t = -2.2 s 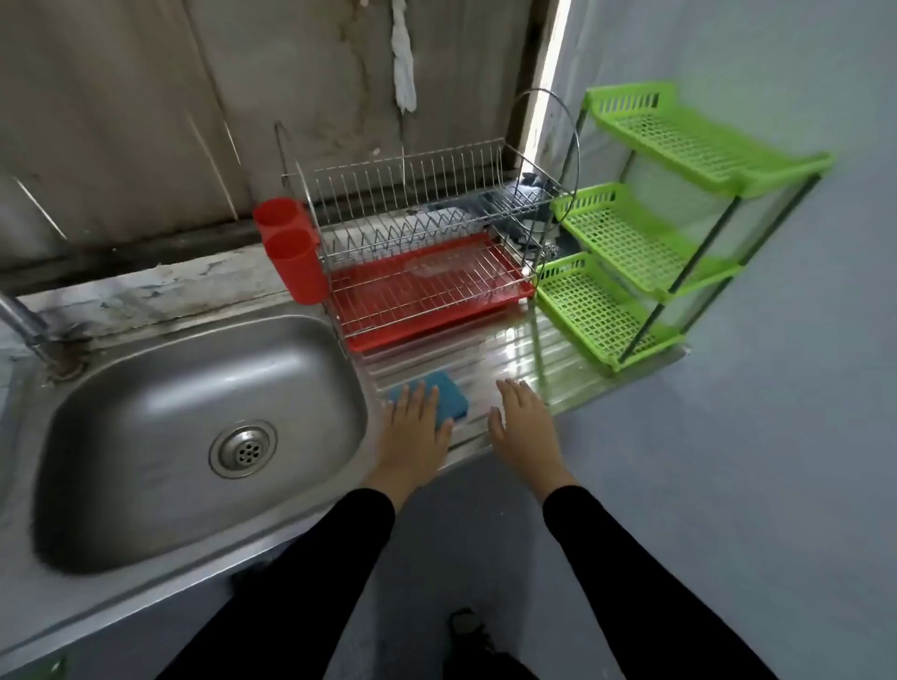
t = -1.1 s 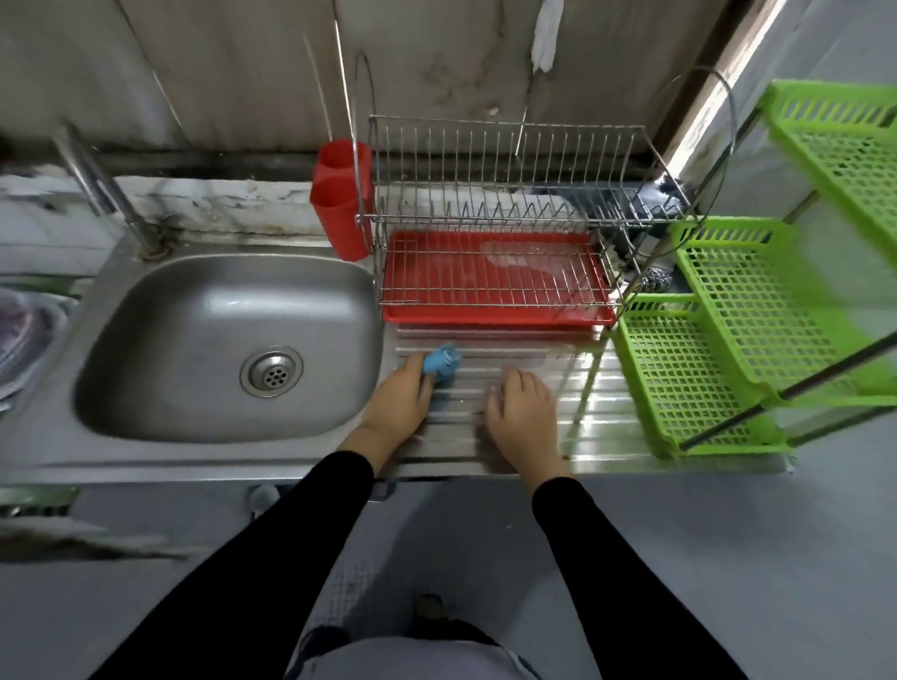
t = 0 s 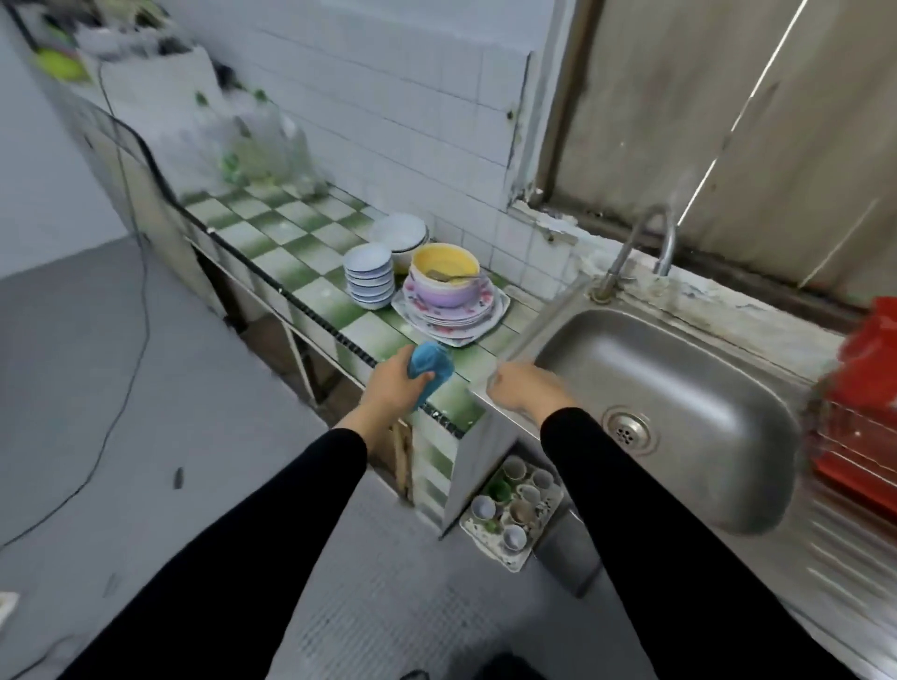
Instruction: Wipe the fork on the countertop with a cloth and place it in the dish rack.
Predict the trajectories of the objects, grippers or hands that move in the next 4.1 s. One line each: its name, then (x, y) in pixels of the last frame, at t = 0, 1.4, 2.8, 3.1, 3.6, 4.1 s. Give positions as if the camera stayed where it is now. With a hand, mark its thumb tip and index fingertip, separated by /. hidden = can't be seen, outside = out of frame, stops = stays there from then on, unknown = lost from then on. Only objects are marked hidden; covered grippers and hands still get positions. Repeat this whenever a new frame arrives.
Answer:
blue cloth: (430, 369) (408, 226) (425, 223) (423, 213) (421, 208) (429, 205)
metal fork: hidden (440, 265) (447, 270) (457, 245) (446, 215) (436, 219)
left hand: (430, 374)/(423, 359) (405, 228)/(408, 221) (423, 220)/(426, 219) (424, 210)/(424, 209) (426, 199)/(426, 198) (431, 194)/(436, 197)
right hand: (494, 383)/(500, 381) (453, 266)/(458, 269) (463, 268)/(460, 270) (461, 252)/(459, 253) (443, 221)/(442, 218) (433, 225)/(431, 227)

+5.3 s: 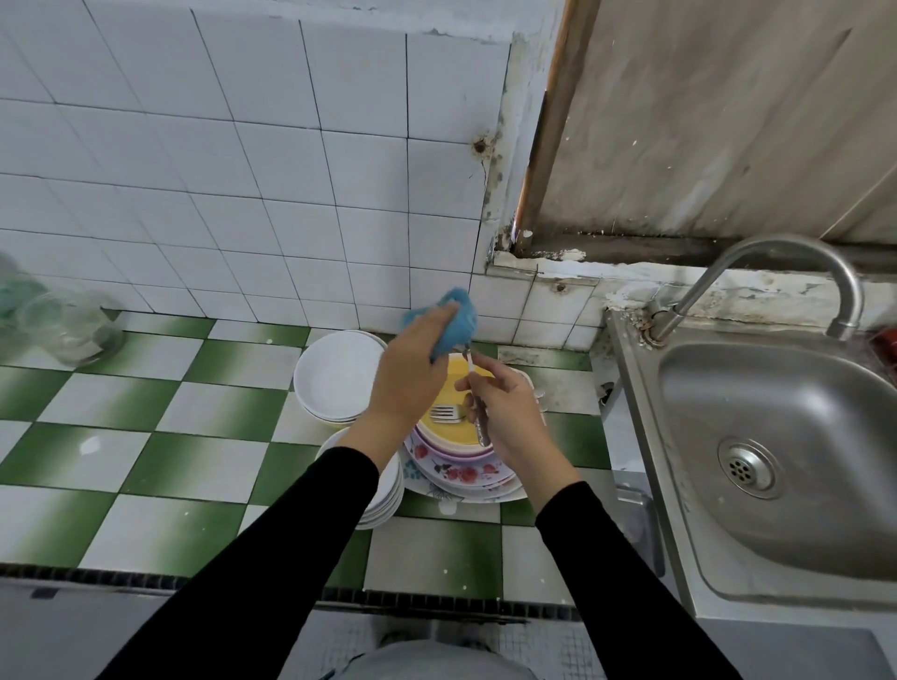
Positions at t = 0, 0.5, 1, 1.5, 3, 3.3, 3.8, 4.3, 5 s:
blue cloth: (448, 324) (457, 344) (466, 348) (448, 344) (458, 344) (455, 353) (461, 394) (458, 402) (435, 401)
metal fork: (472, 381) (475, 384) (474, 379) (490, 362) (482, 337) (476, 355) (472, 406) (483, 396) (507, 382)
left hand: (442, 347)/(447, 302) (450, 382)/(468, 336) (458, 378)/(472, 337) (445, 341)/(449, 334) (460, 325)/(465, 326) (476, 340)/(472, 341) (485, 399)/(479, 381) (475, 406)/(472, 393) (458, 396)/(451, 386)
right hand: (470, 376)/(465, 356) (469, 383)/(462, 367) (472, 378)/(461, 361) (488, 377)/(488, 355) (484, 349)/(481, 328) (470, 367)/(478, 359) (487, 344)/(482, 349) (511, 341)/(503, 352) (550, 349)/(540, 355)

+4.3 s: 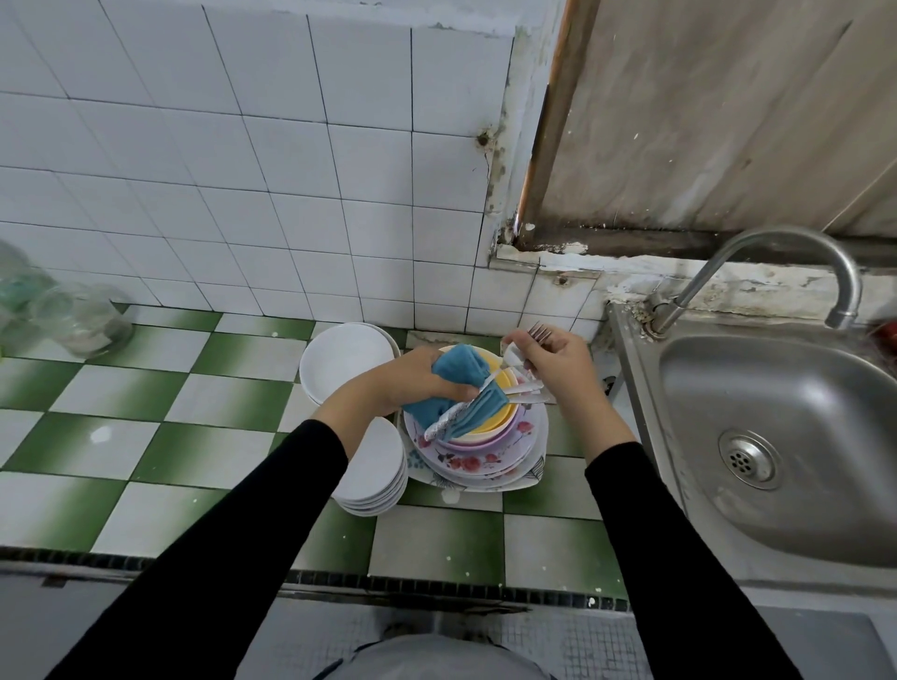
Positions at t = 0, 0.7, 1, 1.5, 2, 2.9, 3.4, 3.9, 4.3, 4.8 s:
blue cloth: (461, 390) (439, 389) (410, 369) (480, 361) (478, 359) (462, 351) (465, 364) (464, 371) (467, 387) (465, 402)
metal fork: (486, 384) (509, 371) (512, 366) (470, 338) (476, 340) (503, 355) (492, 353) (490, 355) (492, 356) (506, 352)
left hand: (478, 394)/(475, 381) (462, 384)/(455, 374) (422, 351)/(412, 351) (490, 389)/(495, 345) (482, 395)/(499, 348) (460, 383)/(476, 334) (448, 378)/(462, 340) (443, 382)/(463, 347) (459, 389)/(468, 367) (458, 390)/(468, 377)
right hand: (514, 330)/(505, 341) (552, 338)/(542, 345) (556, 352)/(549, 361) (512, 366)/(504, 361) (518, 362)/(513, 357) (524, 346)/(514, 347) (515, 336)/(505, 333) (511, 333)/(503, 329) (506, 331)/(502, 331) (522, 323)/(508, 329)

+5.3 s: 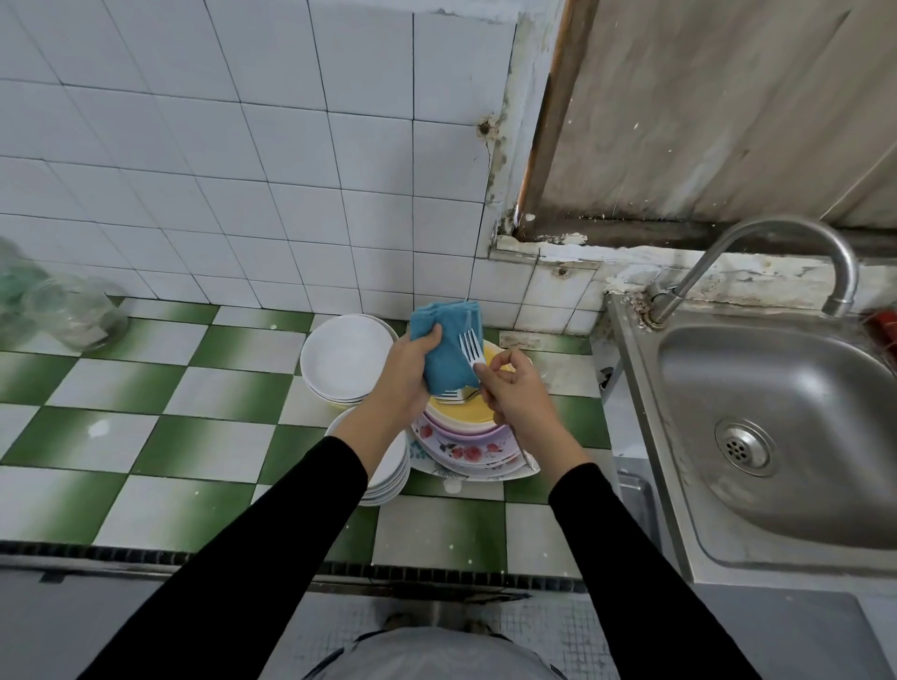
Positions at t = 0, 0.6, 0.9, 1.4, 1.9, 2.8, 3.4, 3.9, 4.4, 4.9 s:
blue cloth: (448, 346) (438, 357) (445, 352) (430, 338) (534, 348) outside outside outside (666, 361) (463, 358)
metal fork: (485, 373) (493, 348) (482, 341) (499, 350) (593, 366) outside outside hidden hidden hidden
left hand: (443, 326)/(450, 320) (434, 336)/(435, 335) (439, 329)/(451, 330) (424, 318)/(430, 318) (540, 328)/(538, 328) outside outside outside (660, 366)/(668, 350) (460, 365)/(461, 355)
right hand: (477, 362)/(490, 371) (495, 361)/(493, 353) (493, 357)/(482, 342) (498, 360)/(499, 346) (598, 350)/(597, 351) outside outside outside (732, 363)/(724, 364) (517, 376)/(513, 371)

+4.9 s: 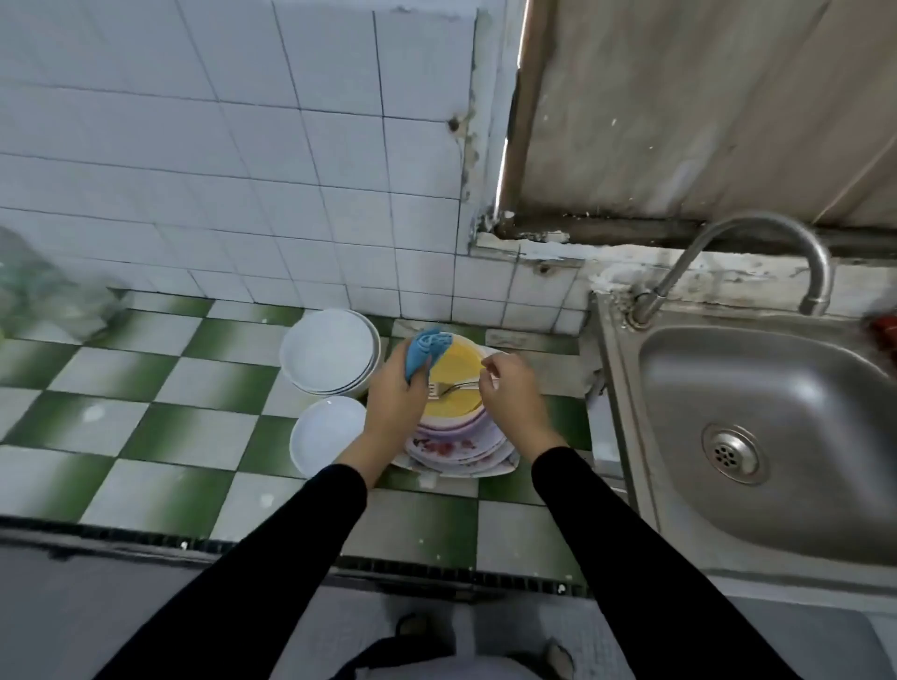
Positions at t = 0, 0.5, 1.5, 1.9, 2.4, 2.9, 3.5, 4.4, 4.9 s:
blue cloth: (426, 352) (401, 346) (372, 309) (371, 298) (367, 300) (374, 302) (363, 290) (390, 307) (398, 320)
metal fork: (465, 386) (449, 389) (452, 336) (430, 304) (424, 296) (405, 316) (407, 327) (421, 342) (422, 325)
left hand: (422, 359)/(425, 349) (403, 356)/(402, 336) (369, 312)/(370, 301) (365, 290)/(368, 281) (362, 276)/(366, 280) (366, 280)/(378, 281) (355, 270)/(365, 269) (389, 343)/(403, 297) (390, 353)/(402, 308)
right hand: (485, 373)/(483, 368) (463, 378)/(461, 376) (451, 331)/(448, 338) (425, 305)/(420, 306) (417, 299)/(414, 299) (405, 318)/(401, 328) (407, 331)/(403, 340) (418, 348)/(408, 338) (420, 332)/(409, 321)

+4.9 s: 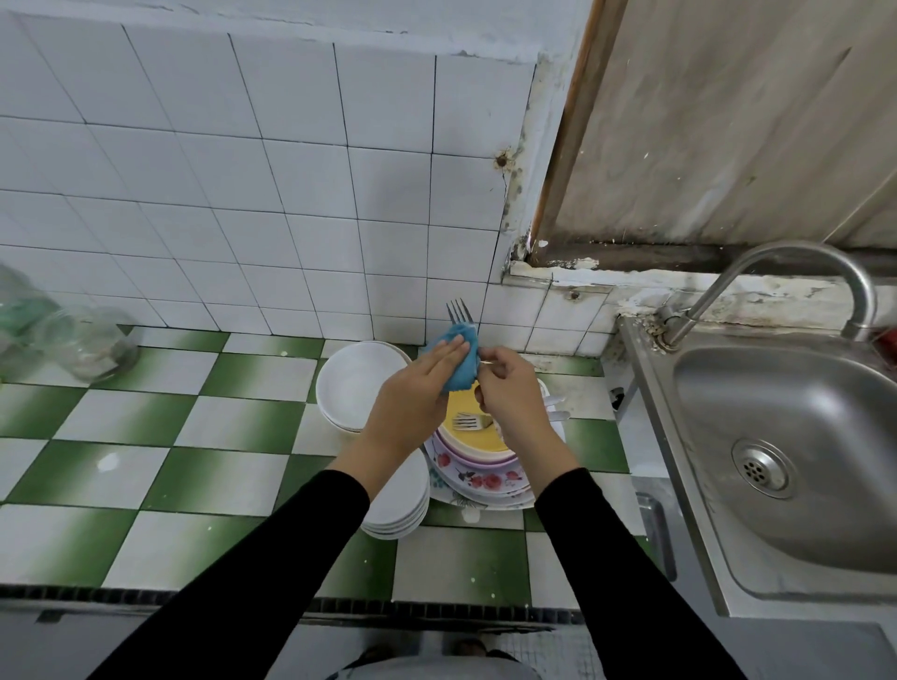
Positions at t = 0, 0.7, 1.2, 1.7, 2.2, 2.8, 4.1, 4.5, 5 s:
blue cloth: (455, 356) (448, 349) (423, 339) (448, 361) (457, 363) (466, 398) (425, 369) (462, 360) (449, 348)
metal fork: (476, 359) (476, 377) (480, 368) (477, 364) (474, 366) (479, 374) (498, 370) (493, 384) (467, 381)
left hand: (447, 390)/(460, 344) (444, 382)/(454, 336) (420, 331)/(422, 324) (443, 340)/(447, 338) (467, 349)/(460, 345) (476, 394)/(473, 384) (431, 349)/(422, 350) (462, 390)/(479, 342) (445, 371)/(450, 324)
right hand: (479, 368)/(469, 357) (481, 379)/(467, 372) (487, 382)/(479, 367) (486, 380)/(473, 356) (473, 374)/(479, 379) (490, 342)/(482, 351) (495, 359)/(485, 359) (477, 388)/(466, 381) (472, 382)/(457, 385)

